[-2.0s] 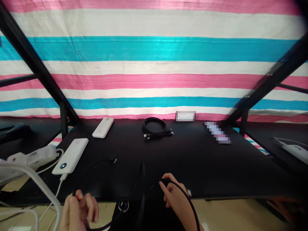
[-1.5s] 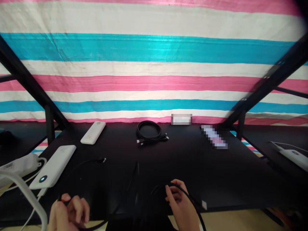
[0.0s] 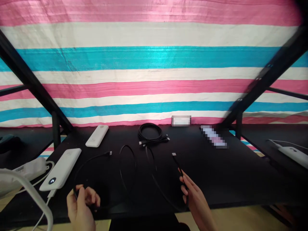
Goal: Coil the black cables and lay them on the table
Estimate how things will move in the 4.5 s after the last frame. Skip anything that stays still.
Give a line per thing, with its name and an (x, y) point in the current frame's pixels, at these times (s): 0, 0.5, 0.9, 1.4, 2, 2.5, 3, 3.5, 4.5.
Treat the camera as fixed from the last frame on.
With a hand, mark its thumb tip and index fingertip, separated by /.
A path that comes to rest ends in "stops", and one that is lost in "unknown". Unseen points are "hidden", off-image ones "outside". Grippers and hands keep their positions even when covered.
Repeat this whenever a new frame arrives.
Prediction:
black cable with silver plugs: (135, 178) (126, 182) (132, 190) (148, 185) (161, 184) (163, 182) (159, 187) (137, 183) (154, 196)
left hand: (88, 183)/(82, 187) (94, 186)/(98, 182) (104, 192)/(106, 188) (122, 192)/(119, 188) (92, 177)/(93, 188) (91, 177)/(93, 191) (99, 175)/(101, 169) (105, 174)/(111, 173) (145, 202)/(149, 211)
right hand: (184, 177)/(180, 170) (161, 184)/(157, 175) (158, 183)/(159, 176) (170, 179)/(169, 171) (193, 167)/(193, 160) (201, 165)/(197, 166) (189, 162)/(187, 165) (159, 166)/(156, 171) (156, 181)/(157, 180)

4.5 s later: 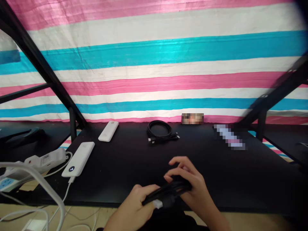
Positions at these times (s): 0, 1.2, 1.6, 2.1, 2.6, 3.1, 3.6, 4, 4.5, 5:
black cable with silver plugs: (166, 191) (157, 187) (157, 189) (157, 187) (157, 167) (160, 165) (161, 163) (160, 160) (162, 155) (159, 124)
left hand: (157, 196)/(161, 205) (144, 169)/(133, 186) (144, 173)/(145, 163) (145, 167)/(144, 176) (151, 171)/(156, 180) (160, 177)/(156, 176) (150, 165)/(145, 159) (148, 162)/(142, 155) (157, 168)/(151, 156) (154, 132)/(147, 127)
right hand: (168, 177)/(169, 176) (166, 171)/(171, 179) (164, 175)/(169, 179) (164, 169)/(173, 184) (173, 165)/(180, 185) (179, 166)/(183, 192) (175, 158)/(174, 171) (171, 158)/(168, 169) (172, 156)/(173, 171) (167, 130)/(164, 134)

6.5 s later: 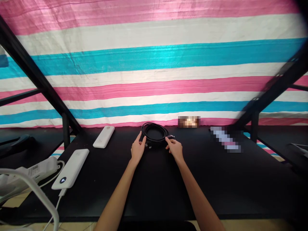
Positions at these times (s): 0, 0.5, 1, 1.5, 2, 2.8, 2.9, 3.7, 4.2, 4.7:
right hand: (166, 137)/(165, 143) (162, 138)/(165, 143) (162, 138)/(165, 145) (167, 136)/(166, 144) (165, 136)/(165, 145) (165, 137)/(167, 141) (166, 137)/(167, 140) (169, 137)/(166, 144) (171, 136)/(169, 145) (173, 134)/(176, 143)

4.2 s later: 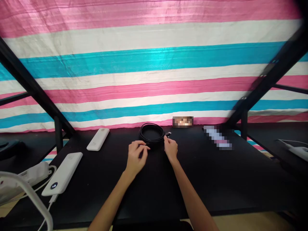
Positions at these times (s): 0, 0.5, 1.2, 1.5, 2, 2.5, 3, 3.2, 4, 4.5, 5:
left hand: (145, 149)/(150, 151) (128, 143)/(132, 147) (127, 143)/(129, 151) (128, 143)/(129, 151) (128, 143)/(129, 151) (128, 143)/(129, 151) (128, 143)/(129, 151) (128, 143)/(129, 151) (131, 144)/(132, 152) (158, 150)/(158, 140) (153, 146)/(155, 143)
right hand: (165, 136)/(163, 145) (166, 134)/(170, 143) (170, 132)/(174, 145) (169, 132)/(175, 145) (170, 133)/(173, 143) (175, 133)/(176, 136) (174, 135)/(175, 135) (174, 136)/(175, 136) (175, 137)/(177, 138) (171, 135)/(175, 140) (157, 140)/(158, 145)

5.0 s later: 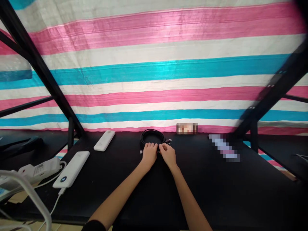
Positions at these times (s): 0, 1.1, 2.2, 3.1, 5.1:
black cable with silver plugs: (153, 138) (125, 138) (132, 151) (134, 174) (138, 169)
bundle of coiled black cables: (153, 141) (126, 141) stops
left hand: (156, 151)/(157, 148) (130, 148)/(129, 145) (133, 157)/(137, 152) (115, 187)/(121, 181) (62, 190)/(77, 193)
right hand: (159, 145)/(160, 150) (153, 151)/(152, 152) (159, 141)/(148, 150) (149, 154)/(153, 162) (207, 144)/(204, 137)

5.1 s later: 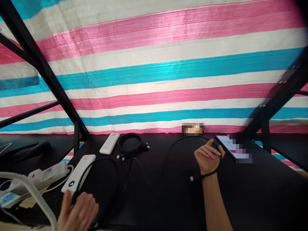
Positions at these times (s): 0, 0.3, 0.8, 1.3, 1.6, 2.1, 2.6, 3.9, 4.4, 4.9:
black cable with silver plugs: (147, 173) (152, 170) (152, 168) (158, 167) (159, 168) (155, 172) (155, 175) (149, 182) (162, 186) (157, 188)
left hand: (72, 196)/(87, 198) (115, 184)/(134, 196) (110, 168)/(116, 188) (136, 154)/(141, 157) (134, 158)/(137, 161) (117, 172)/(121, 165) (107, 186)/(111, 175) unknown
right hand: (218, 146)/(214, 139) (210, 144)/(205, 138) (200, 150)/(195, 146) (201, 154)/(192, 151) (200, 154)/(192, 151) (199, 149)/(193, 147) (216, 150)/(216, 148) (177, 201)/(173, 205) (241, 193)/(219, 185) (208, 202)/(183, 191)

